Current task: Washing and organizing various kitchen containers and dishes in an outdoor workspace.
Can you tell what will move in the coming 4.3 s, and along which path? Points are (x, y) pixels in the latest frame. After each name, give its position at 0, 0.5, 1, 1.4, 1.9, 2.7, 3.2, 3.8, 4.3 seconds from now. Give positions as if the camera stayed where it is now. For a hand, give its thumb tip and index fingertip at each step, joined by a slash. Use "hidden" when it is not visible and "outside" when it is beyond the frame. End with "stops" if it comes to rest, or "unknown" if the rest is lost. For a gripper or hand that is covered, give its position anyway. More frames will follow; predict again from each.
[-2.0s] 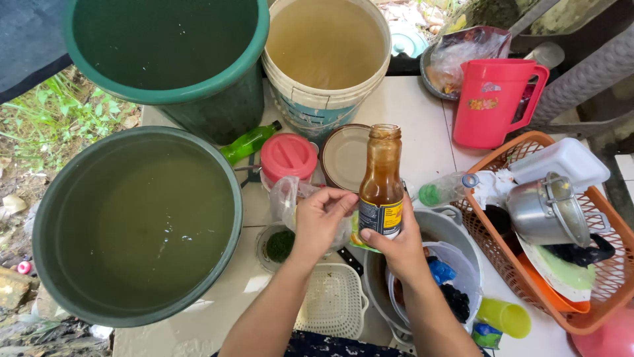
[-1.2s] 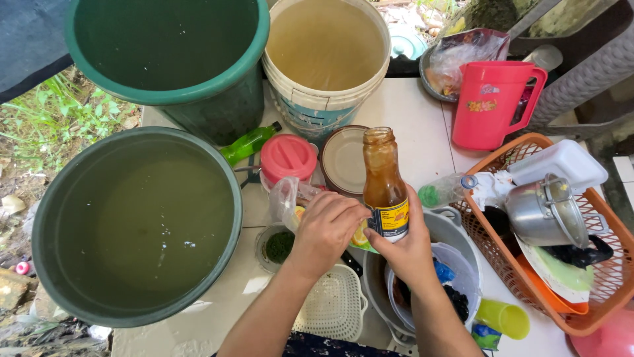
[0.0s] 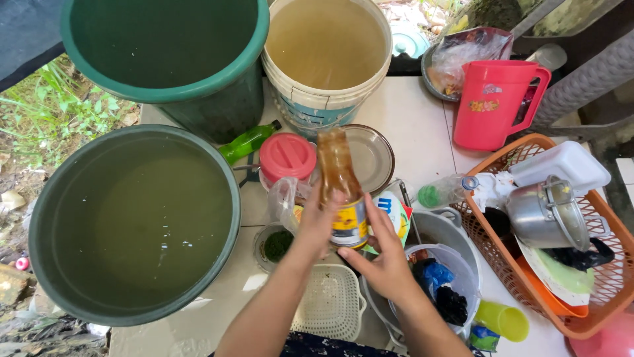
brown glass sauce bottle: (342, 188) (328, 199) (353, 204) (343, 205) (379, 211) (430, 161) (422, 161) (433, 161) (433, 161)
translucent round plastic tub: (439, 288) (439, 288) (439, 288) (439, 288) (439, 288) (439, 288) (430, 275) (412, 221) (396, 223)
bunch of black, blue and green wrappers: (442, 288) (442, 288) (442, 288) (442, 288) (442, 288) (442, 288) (442, 288) (395, 232) (368, 226)
left hand: (339, 192)/(338, 173) (302, 177)/(346, 182) (373, 215)/(365, 198) (346, 204)/(346, 194) (368, 222)/(367, 204) (385, 258)/(381, 246) (392, 278)/(391, 251) (371, 221)/(367, 208) (360, 225)/(354, 214)
right hand: (341, 252)/(367, 195) (350, 251)/(355, 214) (356, 238)/(363, 189) (419, 204)/(421, 193) (366, 224)/(373, 198) (419, 162)/(430, 151) (415, 166)/(428, 147) (401, 257)/(385, 199) (367, 225)/(369, 198)

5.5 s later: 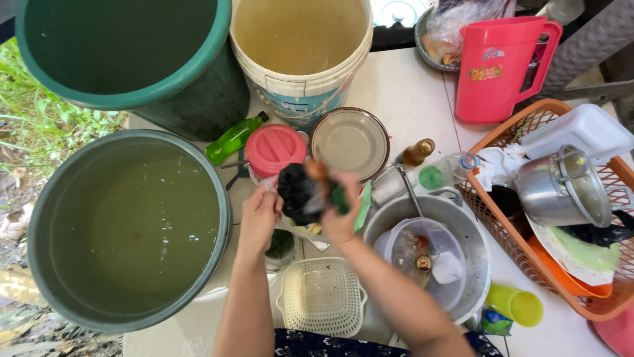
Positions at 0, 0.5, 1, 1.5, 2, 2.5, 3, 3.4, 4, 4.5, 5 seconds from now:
translucent round plastic tub: (424, 264) (424, 264) (424, 264) (421, 259) (415, 255) stops
clear plastic rubbish bag: (287, 218) (313, 209) (313, 202) (305, 200) (305, 200) (305, 200) (293, 201) (295, 201) (306, 204) (305, 204) (314, 205)
bunch of black, blue and green wrappers: (308, 192) (311, 209) (322, 209) stops
gold bottle cap: (423, 263) (423, 263) (428, 257) hidden hidden hidden hidden hidden (428, 144) stops
reddish-brown scrap: (421, 243) (421, 243) (421, 243) (421, 243) (395, 265) (382, 213) (312, 194) (312, 191) hidden hidden hidden
left hand: (275, 192)/(282, 192) (295, 203)/(301, 186) (303, 189)/(285, 173) (388, 264)/(374, 238) (386, 257)/(379, 230) (385, 222)/(371, 188) (304, 198)/(309, 185) (307, 196)/(310, 183) (302, 206)/(305, 188) (309, 210)/(308, 204) (309, 195)/(285, 174)
right hand: (332, 196)/(336, 178) (307, 219)/(312, 187) (420, 246)/(421, 242) (407, 261)/(416, 250) (381, 253)/(373, 249) (375, 194)/(366, 195) (325, 187)/(314, 187) (319, 198)/(317, 182) (416, 148)/(416, 142) (421, 149)/(429, 134) (359, 200)/(352, 190)

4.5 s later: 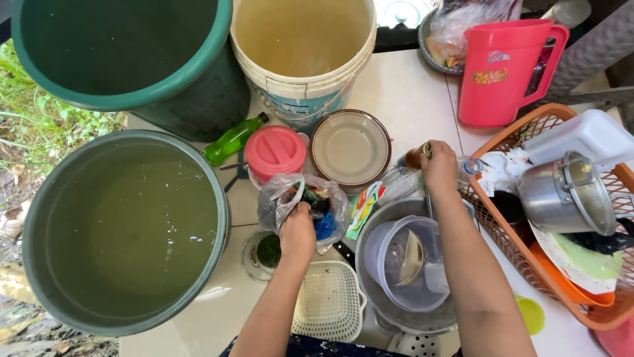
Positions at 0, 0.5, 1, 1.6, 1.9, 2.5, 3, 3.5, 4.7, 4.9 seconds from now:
clear plastic rubbish bag: (303, 208) (312, 211) (295, 216) (297, 219) (302, 216) (311, 213) (307, 190) (376, 166) (364, 157) (364, 157)
bunch of black, blue and green wrappers: (319, 213) (319, 213) (297, 225) (295, 244) (291, 224) (309, 213) (316, 194) (384, 165) hidden hidden
reddish-brown scrap: hidden hidden (272, 235) (276, 234) (278, 233) (287, 225) (293, 211) (361, 168) (360, 141) (360, 141)
small steel pot: (567, 195) (567, 195) (567, 195) (567, 195) (567, 195) (567, 195) (567, 195) hidden (445, 169) (423, 171)
yellow printed wrapper: hidden hidden hidden hidden hidden hidden hidden hidden (502, 152) (452, 161)
left hand: (307, 215)/(306, 209) (308, 201)/(283, 180) (255, 205)/(246, 196) (288, 221)/(287, 214) (268, 203)/(267, 201) (266, 201)/(271, 198) (244, 154)/(256, 142) (338, 171)/(342, 148) (470, 194)/(476, 130) (424, 167)/(427, 158)
right hand: (422, 155)/(431, 140) (358, 207)/(352, 196) (315, 225)/(322, 194) (300, 198)/(300, 194) (307, 206)/(309, 201) (336, 243)/(348, 213) (406, 146)/(403, 144) (517, 176)/(516, 158) (477, 232)/(477, 226) (461, 233)/(458, 222)

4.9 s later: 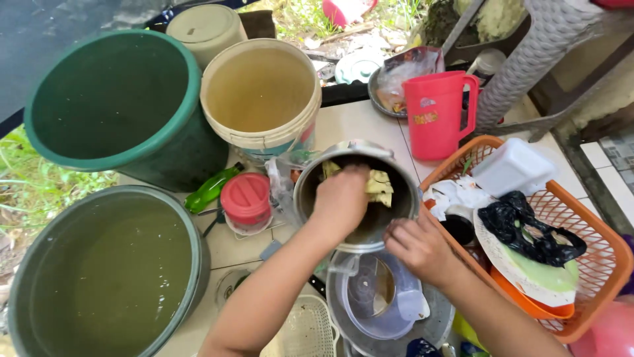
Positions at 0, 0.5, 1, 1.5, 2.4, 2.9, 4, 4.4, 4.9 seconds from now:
small steel pot: (358, 196) (417, 171) (407, 183) (401, 193) (343, 181) (395, 118) (368, 149) stops
yellow printed wrapper: (374, 185) (311, 158) (308, 190) (293, 185) stops
white square plastic colander: (302, 329) (302, 329) (302, 329) (309, 344) (297, 244) (281, 240) (281, 242) (276, 233) (276, 232)
clear plastic cup: (361, 217) (361, 217) (361, 217) (361, 217) (361, 217) (361, 217) (361, 217) (361, 218) (385, 154)
left hand: (359, 193)/(360, 185) (310, 168)/(298, 149) (315, 216)/(295, 166) (307, 313)/(303, 309) (255, 244)/(261, 233) (240, 249)/(246, 233) (240, 252)/(244, 242) (234, 245)/(235, 228) (233, 244)/(235, 225)
right hand: (394, 245)/(388, 236) (426, 221)/(422, 213) (425, 235)/(419, 227) (420, 246)/(415, 237) (377, 266)/(381, 254) (400, 137)/(398, 138) (364, 217)/(371, 214) (370, 214)/(372, 215) (382, 168)/(390, 167)

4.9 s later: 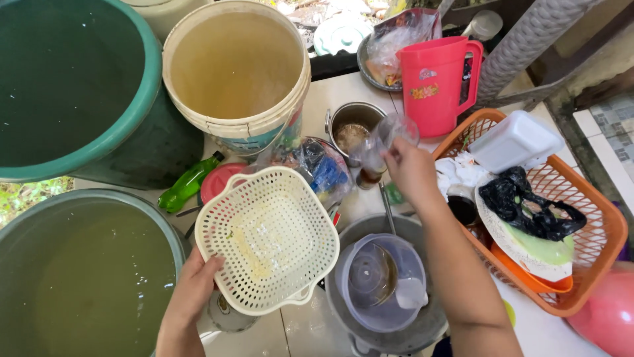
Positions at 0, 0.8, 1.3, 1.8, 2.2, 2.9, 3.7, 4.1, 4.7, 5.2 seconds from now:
clear plastic rubbish bag: (310, 169) (310, 169) (310, 169) (310, 169) (310, 169) (310, 169) (310, 169) (310, 169) (310, 169) (284, 192)
white square plastic colander: (267, 240) (289, 245) (316, 246) (323, 248) (329, 248) (337, 249) (294, 320) (294, 345) outside (293, 327)
clear plastic cup: (384, 142) (359, 133) stops
black plastic bag: (527, 206) (527, 206) (507, 189) (456, 165) (449, 161) (438, 177) (506, 117) (369, 141) (360, 167) (313, 189)
stained white tissue: (456, 175) (456, 175) (456, 175) (456, 175) (438, 169) (436, 187) (462, 148) (316, 186) (296, 214) (263, 207)
left hand: (220, 257)/(219, 234) (239, 255)/(241, 237) (265, 253)/(264, 228) (271, 256)/(268, 229) (276, 259)/(274, 232) (284, 259)/(283, 232) (258, 298)/(269, 285) (263, 325)/(276, 311) (280, 314)/(278, 300) (247, 197)/(250, 186)
right hand: (380, 158)/(389, 156) (416, 163)/(415, 146) (492, 197)/(543, 210) (455, 173)/(469, 163) (422, 193)/(443, 166) (432, 199)/(451, 169) (464, 143)/(461, 128) (335, 164)/(336, 153) (326, 187)/(327, 176) (267, 210)/(266, 192)

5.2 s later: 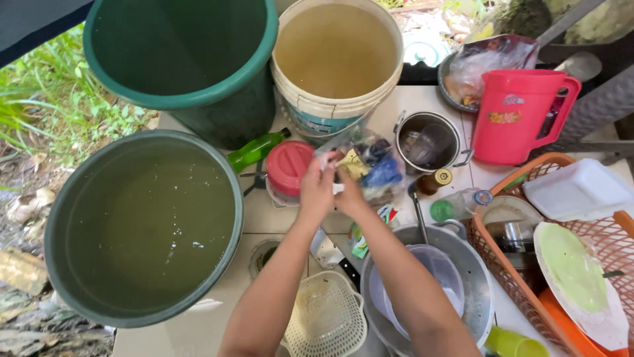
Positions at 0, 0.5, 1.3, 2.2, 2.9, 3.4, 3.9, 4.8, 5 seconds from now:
clear plastic rubbish bag: (362, 169) (359, 179) (353, 179) (353, 173) stops
black plastic bag: (386, 175) (344, 183) (349, 186) (342, 175) stops
stained white tissue: (336, 178) (332, 206) (336, 209) hidden (318, 194) (318, 194) (318, 194) hidden hidden
light green round plastic lid: (574, 266) (574, 266) (574, 266) (574, 266) (534, 255) (525, 244) (511, 225) (379, 288) (356, 260)
crumpled clear plastic wrap: hidden hidden hidden hidden (549, 266) (537, 257) (528, 242) (469, 288) (423, 271)
white foam food box: (579, 190) (579, 190) (579, 190) (579, 190) (579, 190) (562, 179) (564, 174) (518, 203) (518, 203)
left hand: (328, 165)/(331, 156) (326, 178)/(330, 158) (330, 179)/(330, 159) (336, 202)/(328, 179) (395, 249)/(401, 236) (404, 253)/(409, 242) (407, 256)/(410, 249) (362, 259)/(367, 241) (337, 235)/(341, 212)
right hand: (329, 186)/(332, 170) (351, 197)/(349, 168) (394, 183)/(389, 171) (561, 272)/(576, 274) (553, 280)/(566, 297) (564, 266)/(564, 271) (544, 251)/(545, 245) (494, 267)/(484, 263) (452, 251)/(449, 252)

